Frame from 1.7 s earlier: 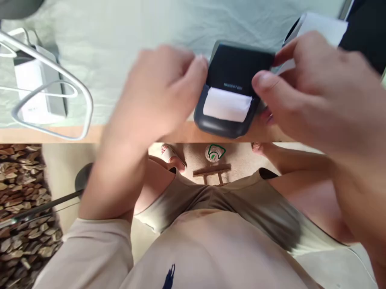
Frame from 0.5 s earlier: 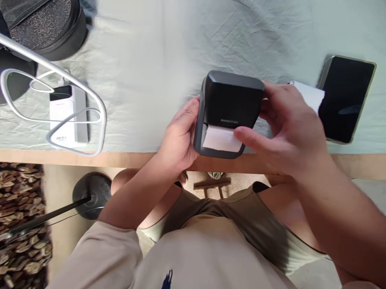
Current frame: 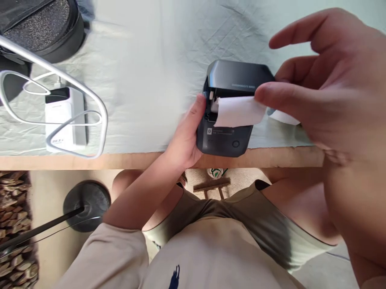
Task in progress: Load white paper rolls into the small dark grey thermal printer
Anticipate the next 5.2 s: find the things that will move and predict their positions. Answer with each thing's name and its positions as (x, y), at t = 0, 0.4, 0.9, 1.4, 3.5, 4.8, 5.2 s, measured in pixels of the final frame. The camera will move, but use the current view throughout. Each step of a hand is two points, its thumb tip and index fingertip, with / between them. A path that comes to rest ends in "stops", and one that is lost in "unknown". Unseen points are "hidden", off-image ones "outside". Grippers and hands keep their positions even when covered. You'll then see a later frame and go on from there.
dark grey thermal printer: (230, 112) (229, 96) (236, 103) (225, 99) (229, 101) (232, 105) (225, 96)
white paper roll with narrow core: (236, 111) (225, 114) (232, 122) hidden hidden hidden (276, 81)
white paper roll with wide black core: (282, 116) (282, 116) (282, 116) (282, 116) (310, 73) (235, 104) (225, 111)
left hand: (201, 88)/(224, 95) (201, 91)/(218, 98) (215, 100)/(221, 104) (197, 94)/(218, 99) (201, 89)/(220, 102) (215, 97)/(219, 105) (202, 84)/(221, 101)
right hand: (235, 96)/(253, 56) (283, 39)/(303, 36) (229, 116)/(236, 107) unknown

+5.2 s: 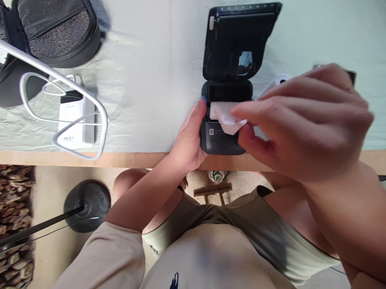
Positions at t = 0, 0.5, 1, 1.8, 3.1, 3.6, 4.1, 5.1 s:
dark grey thermal printer: (228, 100) (233, 105) (233, 103) (231, 117) (235, 109) (240, 108) (233, 105) (234, 103)
white paper roll with narrow core: (274, 85) (274, 85) (274, 85) (274, 85) (274, 85) (274, 85) (274, 85) (289, 81)
white paper roll with wide black core: (228, 115) (231, 126) (233, 120) (231, 145) (232, 126) (241, 131) (348, 49) (322, 71)
left hand: (206, 88)/(224, 105) (231, 118)/(219, 107) (219, 105)/(217, 107) (237, 137)/(217, 107) (218, 108)/(223, 115) (231, 112)/(229, 111) (216, 104)/(225, 109) (217, 105)/(226, 109)
right hand: (227, 120)/(220, 107) (261, 109)/(249, 114) (238, 133)/(249, 139) (268, 92)/(252, 71) (275, 83)/(276, 91) (240, 128)/(242, 110) (317, 65)/(338, 39) (265, 92)/(273, 55)

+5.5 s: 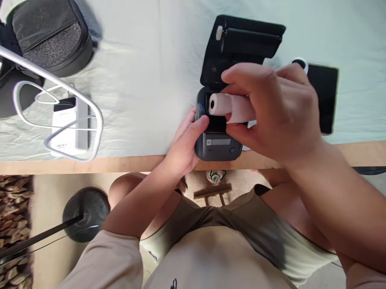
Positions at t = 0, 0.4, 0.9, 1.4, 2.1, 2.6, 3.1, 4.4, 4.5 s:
dark grey thermal printer: (222, 108) (217, 104) (221, 108) (217, 121) (222, 116) (228, 108) (224, 106) (224, 108) (221, 114)
white paper roll with narrow core: (230, 107) (220, 119) (222, 129) (216, 146) (223, 123) (229, 130) (348, 49) (259, 100) (259, 100)
white paper roll with wide black core: (299, 67) (299, 67) (299, 67) (299, 67) (299, 67) (299, 67) (299, 67) (245, 99) (236, 105)
left hand: (209, 111)/(214, 108) (196, 104)/(211, 107) (228, 139)/(208, 105) (209, 110)/(212, 104) (199, 104)/(213, 110) (219, 112)/(220, 107) (208, 107)/(213, 108) stops
right hand: (239, 116)/(217, 80) (215, 126)/(215, 114) (269, 80)/(258, 26) (212, 117)/(214, 90) (251, 87)/(249, 77) (233, 124)/(232, 112) (321, 60)/(308, 46) unknown

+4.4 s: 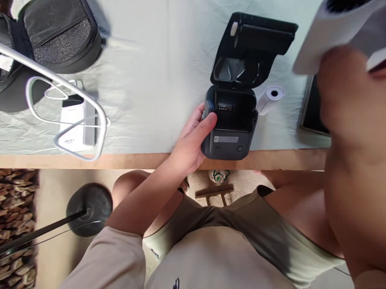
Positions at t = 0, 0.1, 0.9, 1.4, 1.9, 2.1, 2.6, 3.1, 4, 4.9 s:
dark grey thermal printer: (232, 106) (229, 112) (233, 105) (227, 123) (224, 125) (223, 124) (224, 125) (236, 108) (232, 107) (233, 106)
white paper roll with wide black core: (261, 97) (255, 100) (233, 128) (223, 154) (221, 153) (221, 151) (220, 153) (235, 128) hidden (309, 78)
left hand: (216, 106)/(219, 107) (218, 106)/(220, 105) (236, 132)/(216, 100) (222, 122)/(214, 96) (210, 105)/(218, 110) (218, 107)/(219, 113) (204, 100)/(214, 110) (219, 108)/(225, 108) (213, 104)/(222, 109) (213, 105)/(223, 109)

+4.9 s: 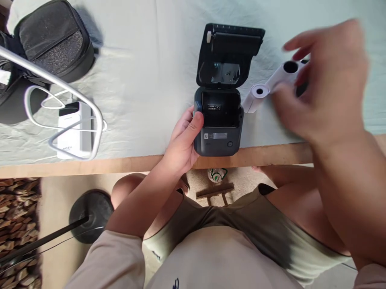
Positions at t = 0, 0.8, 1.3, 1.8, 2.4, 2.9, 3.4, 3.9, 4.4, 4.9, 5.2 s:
dark grey thermal printer: (220, 106) (221, 109) (215, 106) (221, 113) (218, 124) (220, 123) (220, 121) (228, 112) (218, 108) (217, 106) (217, 105)
white paper roll with narrow core: (256, 97) (227, 108) (211, 120) (223, 129) (214, 150) (218, 146) (217, 140) (228, 133) (327, 35) (247, 97) (251, 99)
left hand: (201, 106)/(211, 110) (208, 106)/(212, 107) (208, 109)/(208, 111) (230, 138)/(186, 90) (215, 116)/(210, 109) (181, 101)/(209, 110) (188, 103)/(211, 107) (222, 117)/(220, 117) (198, 105)/(210, 111) (195, 105)/(209, 108) (195, 105)/(209, 109)
right hand: (267, 91)/(271, 55) (238, 116)/(214, 97) (212, 139)/(220, 131) (252, 86)/(252, 42) (211, 126)/(213, 97) (217, 128)/(209, 87) (220, 124)/(227, 77) (232, 122)/(230, 118) (296, 62)/(299, 41) (240, 109)/(244, 89) (242, 106)/(250, 84)

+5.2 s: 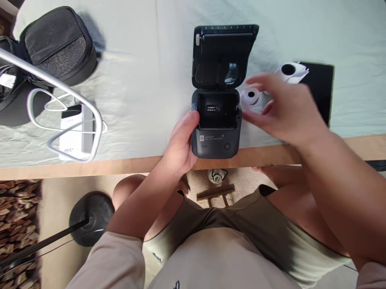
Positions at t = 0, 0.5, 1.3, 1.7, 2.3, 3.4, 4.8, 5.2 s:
dark grey thermal printer: (217, 106) (219, 107) (220, 112) (220, 109) (223, 110) (221, 127) (217, 109) (209, 104)
white paper roll with wide black core: (289, 74) (283, 76) (235, 104) (221, 120) (224, 130) (223, 149) (342, 41) (287, 64)
left hand: (195, 106)/(209, 110) (199, 107)/(210, 110) (206, 106)/(212, 109) (204, 107)/(209, 112) (226, 136)/(207, 102) (194, 99)/(213, 111) (196, 104)/(209, 113) (181, 100)/(202, 107)
right hand: (242, 107)/(250, 85) (267, 87)/(275, 64) (235, 111)/(222, 90) (219, 118)/(225, 118) (263, 84)/(272, 29) (225, 132)/(213, 100) (319, 53)/(294, 27) (263, 86)/(276, 59)

